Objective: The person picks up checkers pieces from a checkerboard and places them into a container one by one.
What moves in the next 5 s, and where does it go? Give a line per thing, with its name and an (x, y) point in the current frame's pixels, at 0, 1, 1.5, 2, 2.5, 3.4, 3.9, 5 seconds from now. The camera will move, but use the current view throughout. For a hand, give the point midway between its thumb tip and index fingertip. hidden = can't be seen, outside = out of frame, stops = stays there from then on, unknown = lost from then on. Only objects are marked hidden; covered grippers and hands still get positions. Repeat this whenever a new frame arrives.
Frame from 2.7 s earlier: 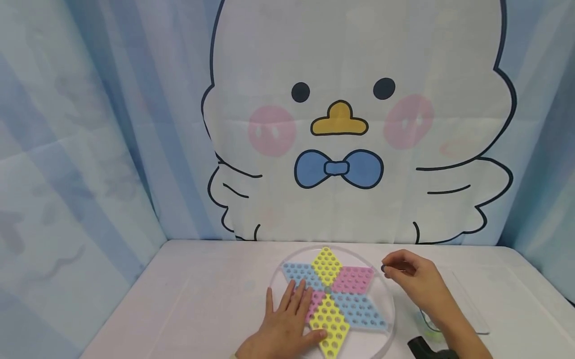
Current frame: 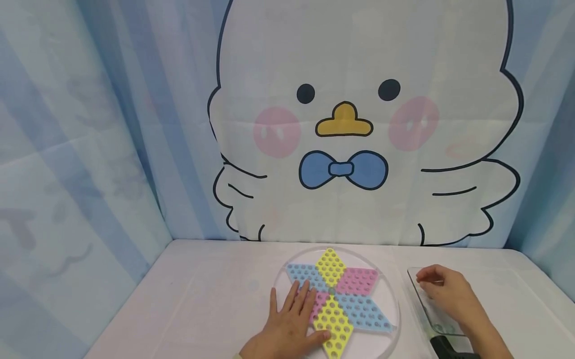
green glass marble: (332, 291) (332, 291) (332, 291) (332, 291) (332, 291) (332, 291) (333, 289) (370, 271)
right hand: (419, 277) (388, 263) (362, 273) (345, 283) (334, 284) (330, 287) (332, 285) (369, 264)

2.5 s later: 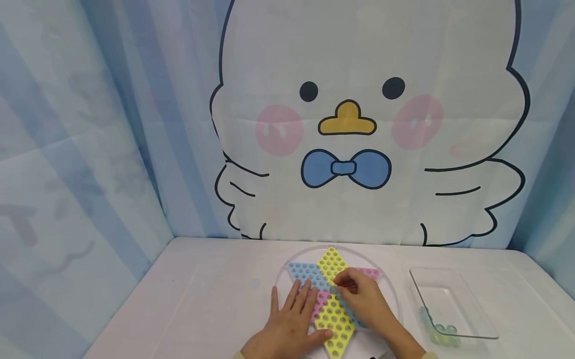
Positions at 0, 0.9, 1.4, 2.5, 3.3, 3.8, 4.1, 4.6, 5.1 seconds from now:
green glass marble: (333, 290) (334, 291) (335, 289) (373, 270) (403, 269) (418, 272) (424, 278) (427, 289) (425, 295)
right hand: (336, 284) (332, 287) (334, 285) (372, 264) (402, 262) (418, 265) (425, 269) (426, 281) (424, 286)

